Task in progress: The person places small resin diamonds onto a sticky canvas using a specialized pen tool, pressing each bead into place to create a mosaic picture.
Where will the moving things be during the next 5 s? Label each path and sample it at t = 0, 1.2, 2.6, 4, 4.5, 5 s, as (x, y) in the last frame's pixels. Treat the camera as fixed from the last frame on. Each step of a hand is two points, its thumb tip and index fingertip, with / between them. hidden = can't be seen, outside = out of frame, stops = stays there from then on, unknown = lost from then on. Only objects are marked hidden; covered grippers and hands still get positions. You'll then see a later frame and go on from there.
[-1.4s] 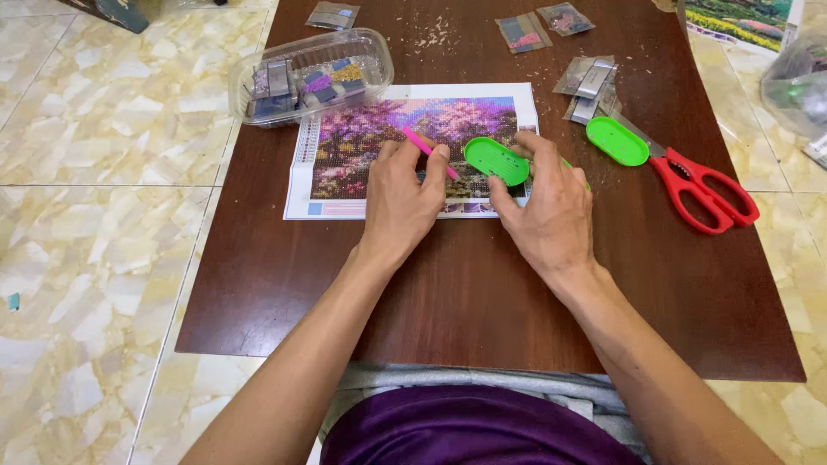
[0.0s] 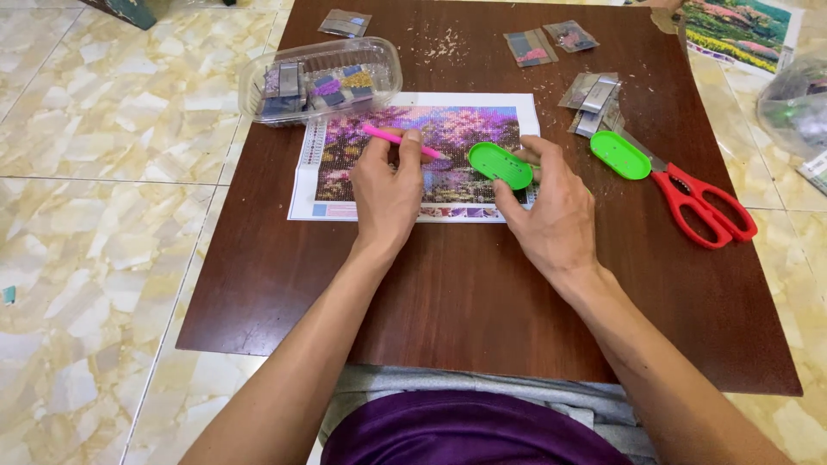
pink diamond painting pen: (402, 141) (401, 151) (428, 155) (444, 152) (428, 144) (442, 154)
green oval bead tray: (500, 165) (488, 156) (490, 158) (482, 168) stops
left hand: (410, 138)/(422, 148) (405, 144)/(416, 155) (439, 151)/(442, 158) (460, 150)/(460, 156) (440, 139)/(446, 145) (457, 152)/(457, 160)
right hand: (499, 190)/(523, 143) (483, 176)/(502, 132) (486, 177)/(506, 131) (480, 191)/(491, 141) (481, 184)/(499, 136) (480, 190)/(493, 140)

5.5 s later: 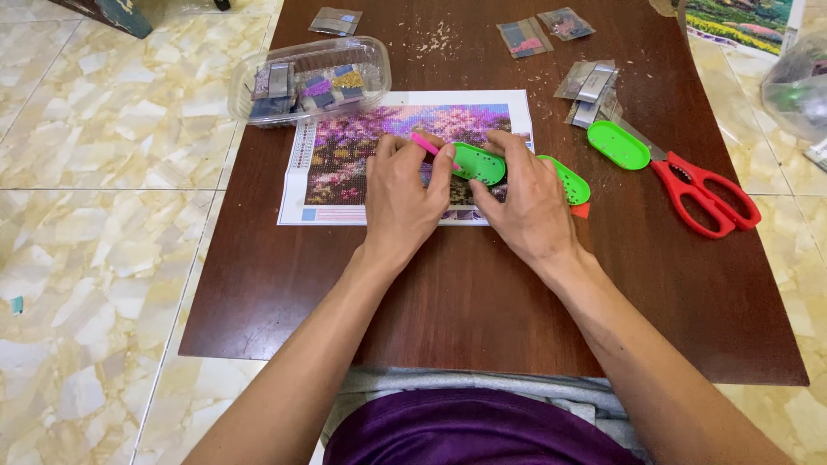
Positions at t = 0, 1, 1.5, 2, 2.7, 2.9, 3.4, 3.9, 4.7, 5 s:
green oval bead tray: (476, 164) (487, 152) (486, 153) (487, 153) (486, 152) (486, 152) (486, 153) (486, 152) (477, 159) (477, 160)
right hand: (474, 186)/(485, 134) (483, 174)/(504, 129) (483, 175)/(503, 128) (484, 174)/(505, 127) (485, 175)/(504, 128) (484, 175)/(505, 128) (482, 176)/(503, 128) (484, 175)/(505, 127) (476, 184)/(489, 132) (477, 185)/(489, 133)

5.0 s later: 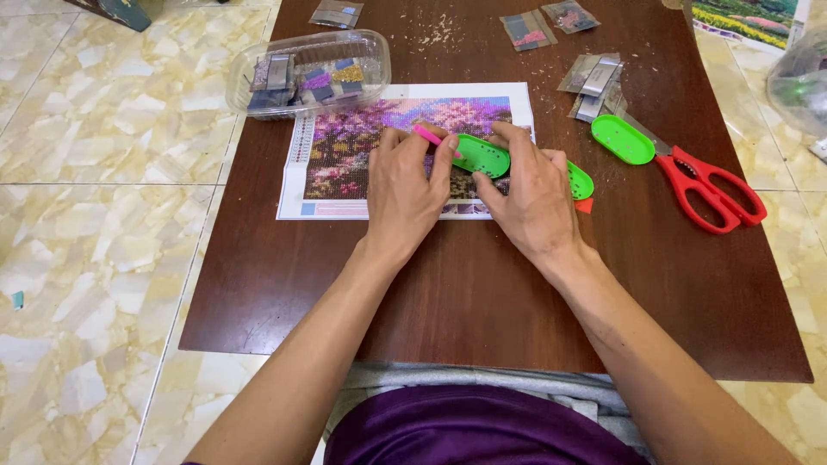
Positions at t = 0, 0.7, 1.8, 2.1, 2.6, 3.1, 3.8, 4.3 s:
left hand: (451, 141)/(451, 148) (437, 134)/(443, 148) (446, 138)/(444, 151) (449, 138)/(442, 151) (448, 136)/(443, 152) (435, 133)/(438, 147) (430, 130)/(434, 145) (451, 139)/(452, 149)

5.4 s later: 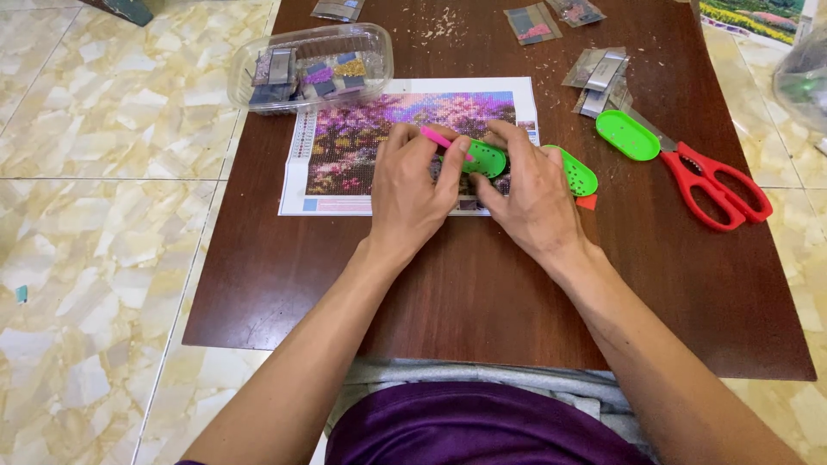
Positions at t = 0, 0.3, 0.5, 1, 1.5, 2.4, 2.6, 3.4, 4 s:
pink diamond painting pen: (446, 143) (427, 137) (434, 140) (437, 142) (442, 141) (441, 142) (448, 145) (441, 142) (435, 139)
green oval bead tray: (478, 158) (487, 145) (488, 146) (489, 146) (489, 147) (483, 151) (481, 152) (480, 154) (490, 145)
left hand: (461, 140)/(461, 146) (436, 130)/(442, 143) (444, 134)/(445, 151) (449, 138)/(447, 154) (455, 141)/(449, 154) (459, 137)/(459, 146) (464, 147)/(462, 154) (457, 140)/(458, 147) (447, 135)/(448, 151)
right hand: (478, 178)/(487, 124) (488, 166)/(508, 115) (487, 168)/(508, 117) (487, 169)/(508, 118) (487, 170)/(508, 118) (482, 175)/(495, 120) (480, 179)/(492, 122) (480, 177)/(491, 122) (489, 167)/(510, 117)

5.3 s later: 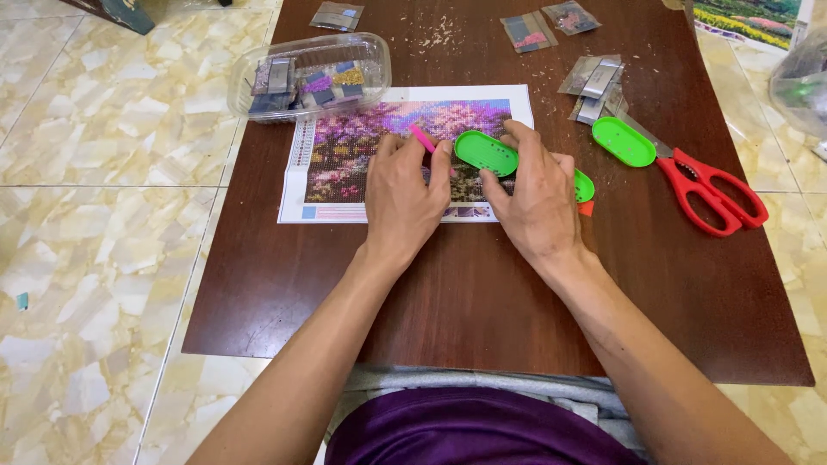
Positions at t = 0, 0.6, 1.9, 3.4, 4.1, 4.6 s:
pink diamond painting pen: (432, 147) (432, 145) (429, 147) (396, 137) stops
green oval bead tray: (486, 152) (487, 152) (485, 153) (497, 146) stops
left hand: (442, 145)/(444, 164) (443, 147)/(443, 164) (437, 144)/(441, 165) (401, 128)/(412, 146) stops
right hand: (485, 177)/(505, 126) (484, 176)/(504, 123) (484, 176)/(505, 125) (496, 168)/(518, 121) stops

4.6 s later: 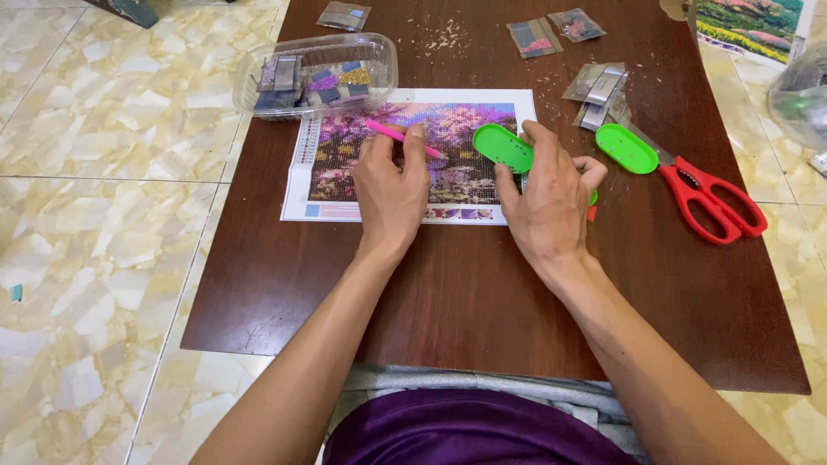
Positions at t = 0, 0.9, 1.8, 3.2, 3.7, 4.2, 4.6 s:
pink diamond painting pen: (404, 139) (405, 141) (406, 140) (407, 137) (412, 136) (459, 112) (467, 127)
left hand: (411, 131)/(422, 147) (410, 131)/(421, 146) (413, 130)/(422, 147) (417, 131)/(426, 147) (419, 127)/(428, 143) (475, 106)/(476, 114) (482, 122)/(480, 128)
right hand: (502, 172)/(524, 129) (503, 170)/(525, 128) (504, 171)/(527, 127) (506, 163)/(528, 122) (499, 165)/(515, 121) (493, 164)/(510, 118) (494, 171)/(508, 119)

